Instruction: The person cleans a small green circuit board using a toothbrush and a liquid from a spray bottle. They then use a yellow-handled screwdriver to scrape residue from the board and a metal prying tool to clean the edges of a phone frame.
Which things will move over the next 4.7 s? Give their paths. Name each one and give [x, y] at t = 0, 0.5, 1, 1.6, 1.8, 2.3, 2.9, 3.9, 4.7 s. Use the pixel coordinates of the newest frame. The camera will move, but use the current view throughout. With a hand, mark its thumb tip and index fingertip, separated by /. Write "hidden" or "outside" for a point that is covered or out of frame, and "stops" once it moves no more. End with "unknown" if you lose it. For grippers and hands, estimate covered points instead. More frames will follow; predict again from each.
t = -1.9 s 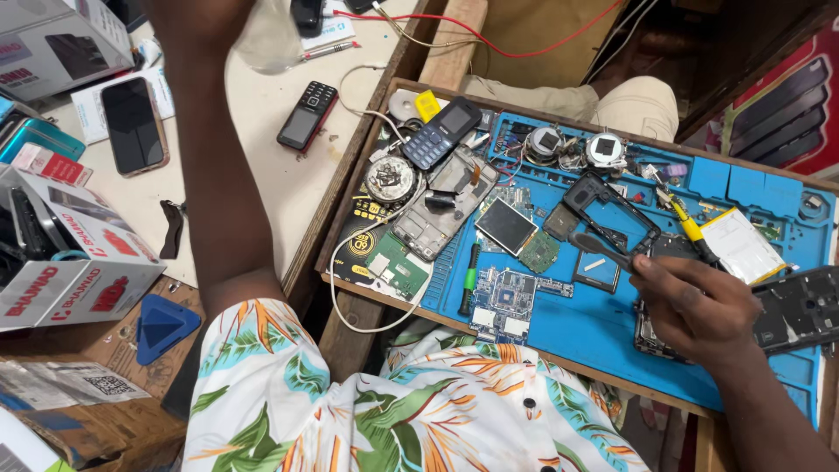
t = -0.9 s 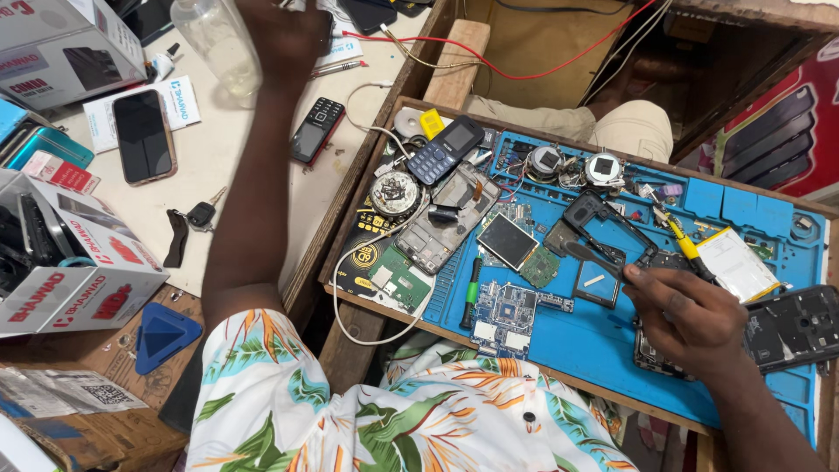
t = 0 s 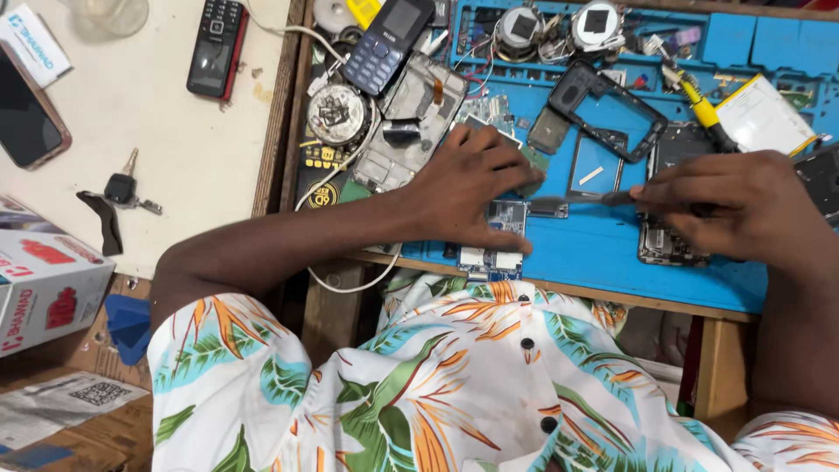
dark gray toothbrush: [613, 198] [586, 191] [589, 174] [594, 188] [599, 183] [581, 192] [584, 180] [588, 174] [592, 175]
small green circuit board with screen: [531, 168] [525, 180] [522, 184] [525, 184] [522, 183] [522, 179] [520, 184] stops
left hand: [525, 251]/[534, 171] [509, 207]/[531, 151] [508, 208]/[542, 146] stops
right hand: [668, 219]/[646, 198] [638, 211]/[614, 191] [628, 208]/[606, 187] [638, 220]/[612, 193] [642, 216]/[614, 190] [639, 207]/[611, 182] [636, 204]/[608, 186] [629, 201]/[604, 183] [623, 206]/[599, 184]

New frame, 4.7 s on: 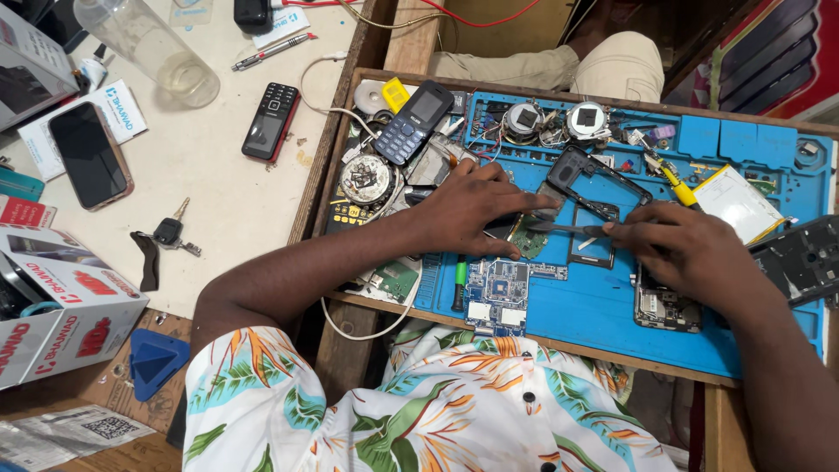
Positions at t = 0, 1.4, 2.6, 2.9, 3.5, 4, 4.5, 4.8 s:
dark gray toothbrush: [594, 231] [579, 249] [603, 235] [599, 235] [583, 241] [588, 230] [588, 224] [583, 225]
right hand: [624, 260]/[601, 240] [627, 265]/[606, 247] [643, 260]/[613, 239] [648, 262]/[617, 241] [641, 259]/[611, 238] [639, 253]/[604, 230] stops

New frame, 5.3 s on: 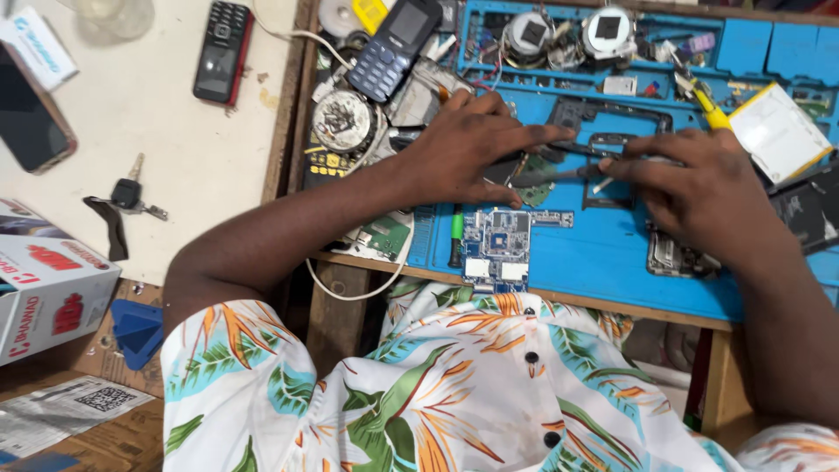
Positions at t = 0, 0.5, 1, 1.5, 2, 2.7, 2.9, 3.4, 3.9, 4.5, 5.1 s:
dark gray toothbrush: [590, 170] [614, 160] [612, 163] [617, 164] [609, 188] [605, 180] [624, 167] [604, 184] [631, 170] stops
right hand: [652, 183]/[619, 160] [664, 180]/[633, 158] [663, 187]/[632, 161] [671, 189]/[641, 165] [671, 205]/[642, 188] [667, 198]/[633, 180] [675, 200]/[637, 170] [671, 199]/[641, 175] [691, 190]/[662, 170] [683, 180]/[665, 163] [681, 183]/[657, 168]

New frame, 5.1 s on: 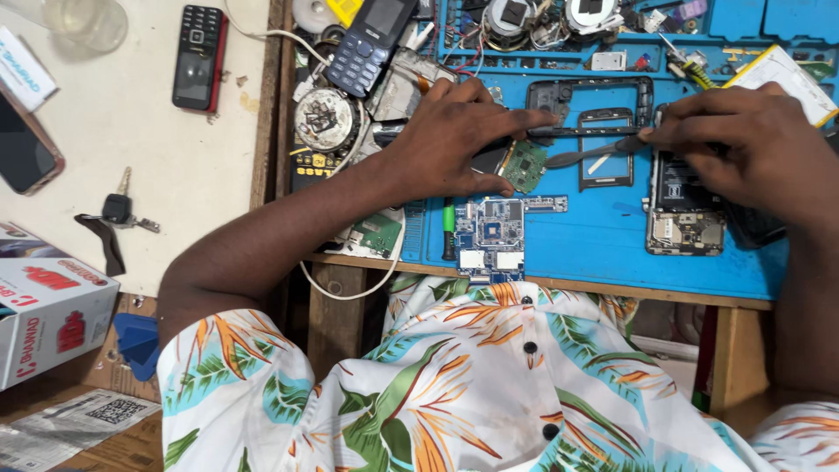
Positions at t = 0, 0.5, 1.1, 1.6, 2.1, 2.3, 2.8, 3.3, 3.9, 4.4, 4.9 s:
dark gray toothbrush: [627, 144] [616, 157] [600, 158] [623, 137] [607, 146] [605, 150] [591, 169] [589, 168] [598, 159] [594, 162] [589, 164]
right hand: [682, 154]/[655, 139] [673, 166]/[641, 150] [663, 166]/[624, 146] [668, 162]/[634, 137] [673, 162]/[631, 145] [678, 174]/[634, 153] [667, 179]/[622, 156] [663, 185]/[619, 159] [659, 182]/[616, 156] [667, 179]/[622, 157] [653, 179]/[615, 158]

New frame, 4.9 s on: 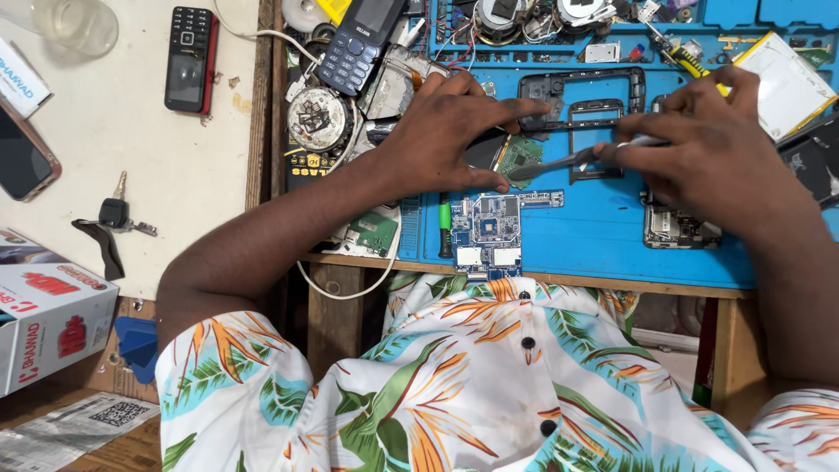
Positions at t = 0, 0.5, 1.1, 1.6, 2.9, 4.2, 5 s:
dark gray toothbrush: [586, 156] [607, 144] [713, 54] hidden [613, 127] [573, 135] [586, 149]
black plastic phone frame: [582, 101] [585, 95] [583, 89] [586, 92] [578, 94] [562, 102] [568, 95]
small green circuit board with screen: [520, 159] [522, 157] [521, 157] [522, 157] [512, 161] [499, 168] [504, 163]
left hand: [504, 199]/[543, 103] [503, 197]/[547, 100] [503, 196]/[547, 97] [501, 193]/[549, 101] [494, 194]/[540, 100] [484, 199]/[530, 102] [494, 197]/[537, 102]
right hand: [651, 169]/[612, 149] [661, 168]/[654, 126] [735, 89]/[740, 63] [747, 97]/[741, 72] [654, 156]/[618, 134] [614, 163]/[577, 134] [622, 184]/[594, 149]

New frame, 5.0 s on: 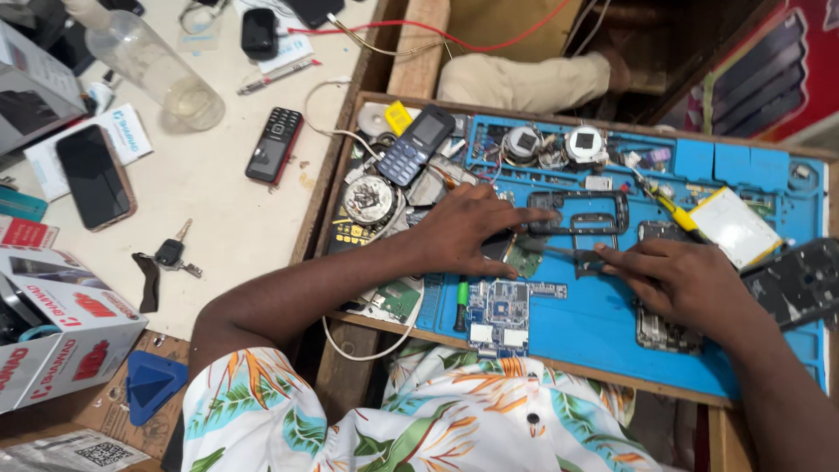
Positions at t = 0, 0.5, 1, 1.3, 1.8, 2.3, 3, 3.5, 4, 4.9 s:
dark gray toothbrush: [589, 257] [589, 264] [587, 271] [579, 270] [579, 270] [579, 272] [587, 275] [603, 275] [584, 274] [610, 275]
left hand: [513, 285]/[554, 214] [517, 282]/[553, 207] [520, 285]/[551, 212] [519, 284]/[552, 211] [520, 285]/[553, 211] [518, 285]/[555, 212] [503, 277]/[545, 227] stops
right hand: [619, 289]/[595, 258] [634, 284]/[611, 260] [629, 289]/[608, 265] [618, 285]/[596, 258] [624, 289]/[597, 263] [622, 291]/[599, 263] [629, 298]/[607, 274] [640, 296]/[607, 269] [632, 295]/[600, 269] [634, 294]/[607, 267]

